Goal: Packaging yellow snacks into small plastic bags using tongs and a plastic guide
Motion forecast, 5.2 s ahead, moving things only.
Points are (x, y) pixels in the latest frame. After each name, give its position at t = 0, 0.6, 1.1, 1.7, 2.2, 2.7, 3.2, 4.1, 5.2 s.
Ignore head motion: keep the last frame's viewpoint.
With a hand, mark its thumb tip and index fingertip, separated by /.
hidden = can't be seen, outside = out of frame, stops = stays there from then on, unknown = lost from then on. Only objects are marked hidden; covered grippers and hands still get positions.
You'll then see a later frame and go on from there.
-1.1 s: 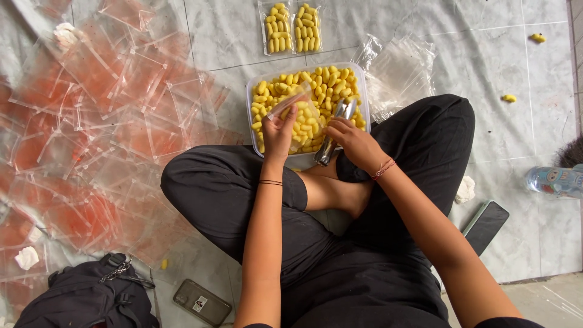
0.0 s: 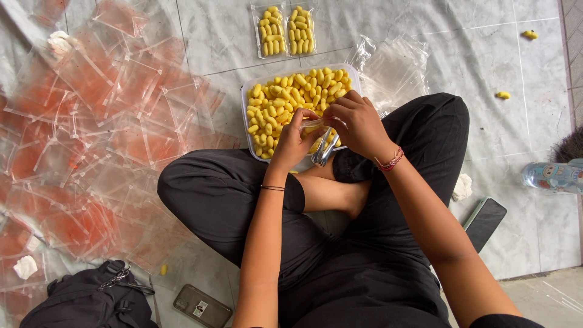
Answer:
metal tongs: (326, 146) (326, 146) (326, 146) (326, 146) (326, 146) (342, 125) (355, 137) (345, 67) (352, 59)
clear bag of yellow snacks: (314, 128) (313, 123) (306, 116) (307, 101) (322, 98) (274, 90) (276, 90) (318, 25) (330, 32)
left hand: (325, 130)/(316, 118) (320, 127)/(316, 119) (315, 119)/(309, 115) (323, 116)/(303, 126) (327, 129)/(318, 112) (280, 106)/(267, 99) (279, 105)/(266, 94) (294, 107)/(282, 94) (308, 119)/(281, 98)
right hand: (326, 122)/(330, 121) (322, 114)/(323, 111) (314, 125)/(322, 127) (315, 127)/(318, 122) (331, 116)/(337, 119) (327, 159)/(331, 145) (366, 166)/(362, 139) (350, 89)/(347, 100) (355, 62)/(368, 76)

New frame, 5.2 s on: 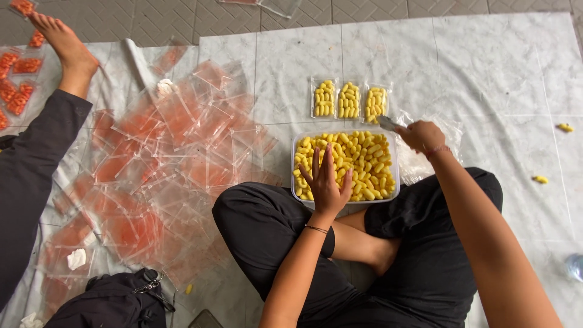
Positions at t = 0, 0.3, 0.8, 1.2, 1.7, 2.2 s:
metal tongs: (394, 127) (441, 132) (404, 135) (429, 125) (460, 163) (400, 155)
empty clear plastic bag: hidden hidden hidden hidden (383, 149) (365, 173)
left hand: (350, 169)/(331, 148) (369, 184)/(366, 168) (377, 200)/(375, 195) (375, 198)/(374, 193) (375, 186)/(366, 168) (386, 215)/(361, 155)
right hand: (395, 129)/(405, 142) (433, 150)/(442, 148) (400, 159)/(411, 150) (414, 148)/(426, 143) (416, 164)/(429, 169) (369, 181)/(376, 178)

